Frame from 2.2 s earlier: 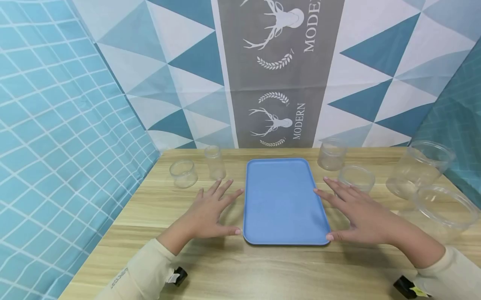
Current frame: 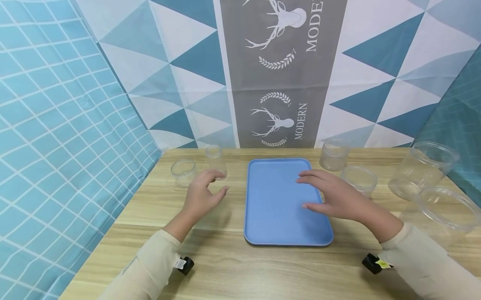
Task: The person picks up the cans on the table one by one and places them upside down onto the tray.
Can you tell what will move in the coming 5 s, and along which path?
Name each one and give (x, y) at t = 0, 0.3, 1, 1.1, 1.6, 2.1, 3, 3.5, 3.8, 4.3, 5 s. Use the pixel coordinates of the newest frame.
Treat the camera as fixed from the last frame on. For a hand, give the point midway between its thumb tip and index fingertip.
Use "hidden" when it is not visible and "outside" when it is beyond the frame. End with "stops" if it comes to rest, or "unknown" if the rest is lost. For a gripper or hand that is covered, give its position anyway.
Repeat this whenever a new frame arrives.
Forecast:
tall narrow clear plastic can: (216, 162) (216, 162) (216, 162) (216, 162) (216, 162) (217, 162) (221, 161) (229, 158) (235, 157) (244, 156) (256, 155)
left hand: (221, 183) (217, 178) (213, 164) (212, 162) (210, 154) (212, 155) (217, 151) (224, 149) (230, 149) (240, 149) (252, 150)
right hand: (298, 196) (294, 193) (284, 189) (283, 188) (280, 184) (277, 180) (278, 181) (279, 180) (280, 177) (283, 171) (287, 166)

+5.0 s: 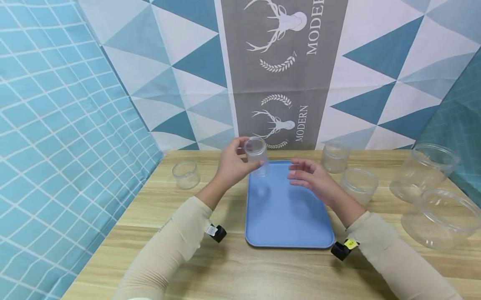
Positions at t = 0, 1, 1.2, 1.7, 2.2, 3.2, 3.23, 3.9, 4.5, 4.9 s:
tall narrow clear plastic can: (257, 157) (269, 157) (270, 157) (272, 156) (275, 157) (282, 157) (283, 158) (289, 156) (295, 157) (298, 159)
left hand: (253, 152) (259, 151) (258, 152) (256, 152) (258, 155) (259, 162) (259, 162) (250, 174) (245, 185) (244, 192)
right hand: (288, 168) (290, 165) (292, 163) (293, 158) (292, 157) (300, 154) (300, 153) (306, 147) stops

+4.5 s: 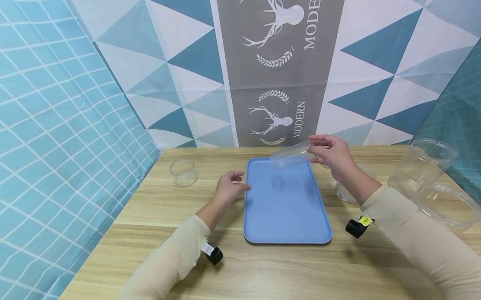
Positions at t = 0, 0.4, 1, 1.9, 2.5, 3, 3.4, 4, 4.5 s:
left hand: (243, 182) (242, 189) (241, 193) (241, 193) stops
right hand: (306, 143) (306, 142) (306, 140) (297, 142) (292, 143) (291, 143) (291, 143) (289, 142) (281, 155)

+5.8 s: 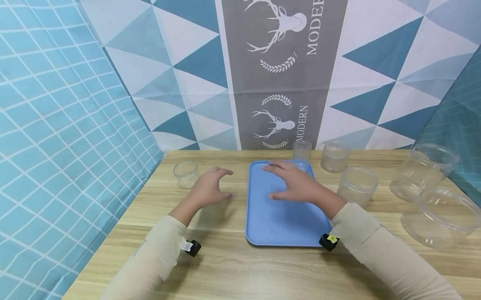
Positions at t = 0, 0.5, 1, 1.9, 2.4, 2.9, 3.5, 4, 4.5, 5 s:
short wide clear plastic can: (187, 174) (187, 174) (187, 174) (187, 174) (188, 175) (188, 175) (194, 174) (202, 171) (208, 169) (214, 167)
left hand: (228, 184) (207, 178) (190, 172) (185, 169) (188, 167) (188, 168) (194, 169) (199, 165) (203, 163) (212, 163)
right hand: (262, 183) (254, 189) (243, 196) (229, 202) (223, 204) (218, 201) (216, 194) (219, 182) (227, 171) (237, 166)

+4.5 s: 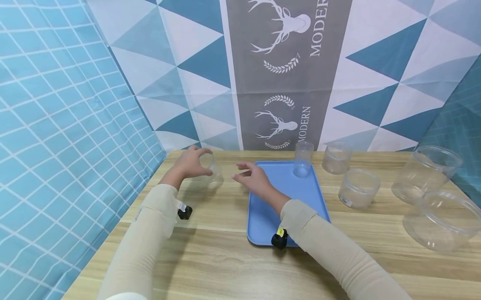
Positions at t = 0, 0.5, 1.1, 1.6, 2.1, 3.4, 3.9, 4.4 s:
short wide clear plastic can: (210, 168) (216, 166) (223, 167) (228, 167) (235, 166) (262, 166) (268, 165) (274, 157)
left hand: (206, 163) (215, 163) (221, 164) (226, 165) (231, 161) (252, 161) (252, 164) (251, 168)
right hand: (229, 171) (239, 166) (250, 164) (257, 162) (264, 155) (269, 160) (275, 155) (282, 145)

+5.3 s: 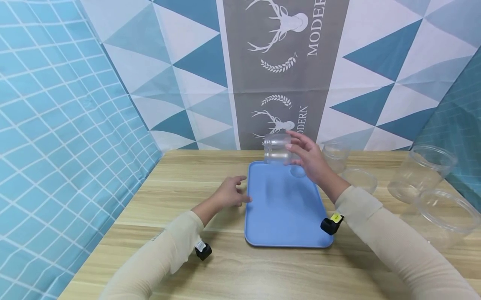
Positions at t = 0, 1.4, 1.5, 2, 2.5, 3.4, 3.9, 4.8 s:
short wide clear plastic can: (279, 149) (267, 156) (266, 157) (266, 164) (267, 168) stops
left hand: (245, 189) (243, 204) (243, 204) (245, 203) (245, 203) (245, 203) (245, 200) (245, 197)
right hand: (283, 138) (261, 146) (260, 147) (256, 154) (255, 161) (254, 163) (261, 163) (277, 169)

